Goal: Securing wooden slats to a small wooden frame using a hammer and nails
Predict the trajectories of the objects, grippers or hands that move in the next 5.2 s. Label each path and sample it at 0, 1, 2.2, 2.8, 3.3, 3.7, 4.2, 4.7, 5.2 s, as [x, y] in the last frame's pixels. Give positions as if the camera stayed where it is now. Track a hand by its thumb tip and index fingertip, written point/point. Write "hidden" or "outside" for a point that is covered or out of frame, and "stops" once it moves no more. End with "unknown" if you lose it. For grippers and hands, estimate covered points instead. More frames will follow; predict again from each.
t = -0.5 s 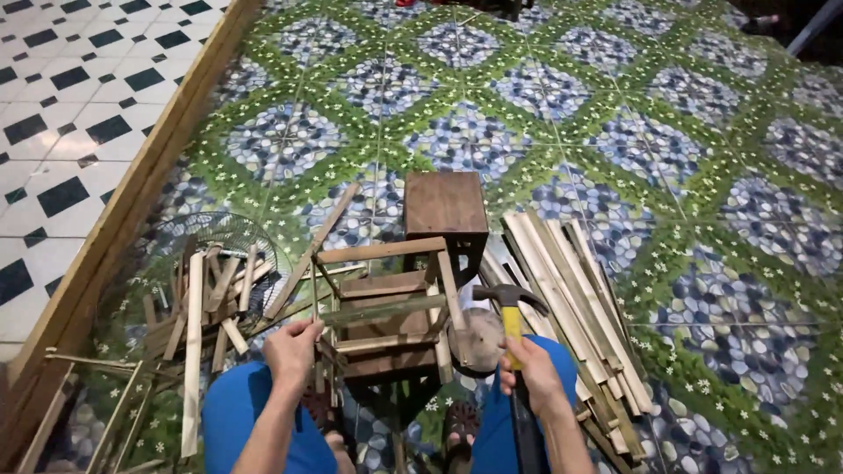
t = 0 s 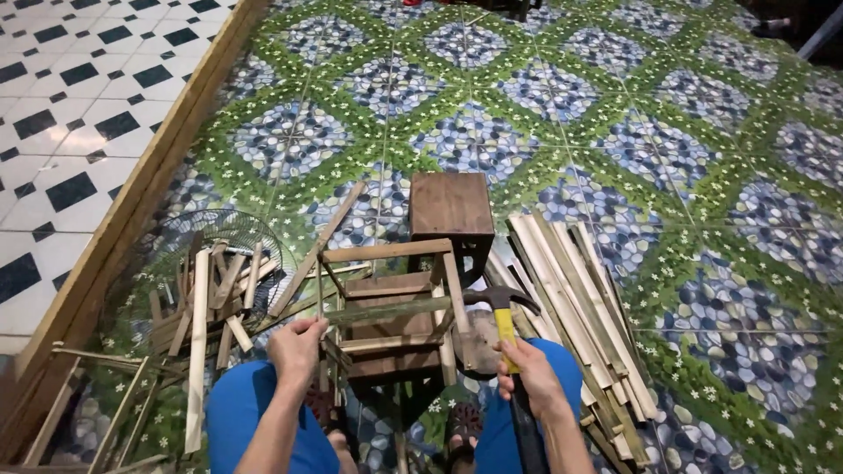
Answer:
claw hammer with yellow and black handle: [507, 337] [513, 333] [510, 341] [481, 316] [353, 346] [377, 362] [440, 411] [497, 381] [489, 379]
small wooden frame with green slat: [390, 311] [394, 308] [394, 308] [384, 317] [390, 322] [389, 317] [393, 316] [402, 305] [409, 302]
left hand: [322, 325]/[314, 323] [315, 338]/[311, 330] [451, 376]/[448, 359] [338, 372]/[305, 338] [320, 375]/[320, 339] [327, 374]/[314, 341] [314, 378]/[309, 355] [339, 384]/[341, 371] [341, 370]/[344, 365]
right hand: [507, 340]/[495, 347] [507, 360]/[507, 357] [507, 374]/[514, 361] [481, 348]/[491, 337] [367, 368]/[371, 355] [384, 388]/[392, 363] [443, 436]/[440, 436] [491, 386]/[490, 390] [482, 385]/[482, 390]

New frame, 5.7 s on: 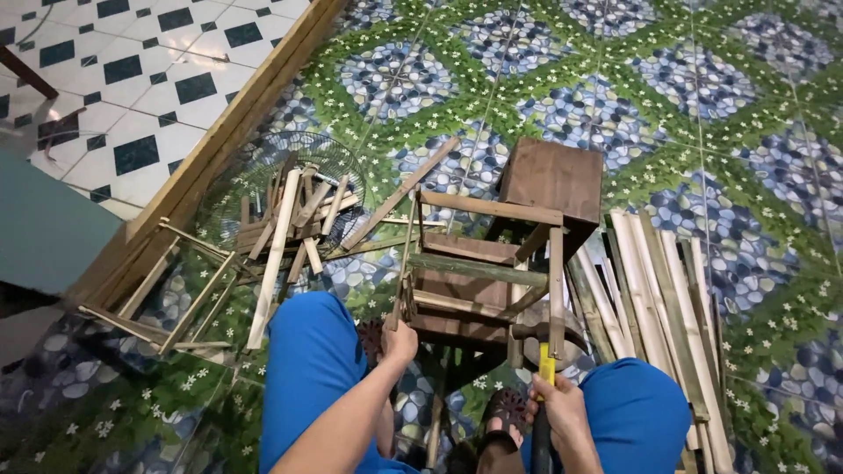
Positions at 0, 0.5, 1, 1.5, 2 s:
claw hammer with yellow and black handle: [545, 377] [544, 373] [562, 367] [540, 358] [531, 365]
left hand: [399, 324]/[401, 311] [400, 329]/[399, 308] [395, 296]/[393, 291] [417, 294]/[415, 296] [404, 299]/[408, 296]

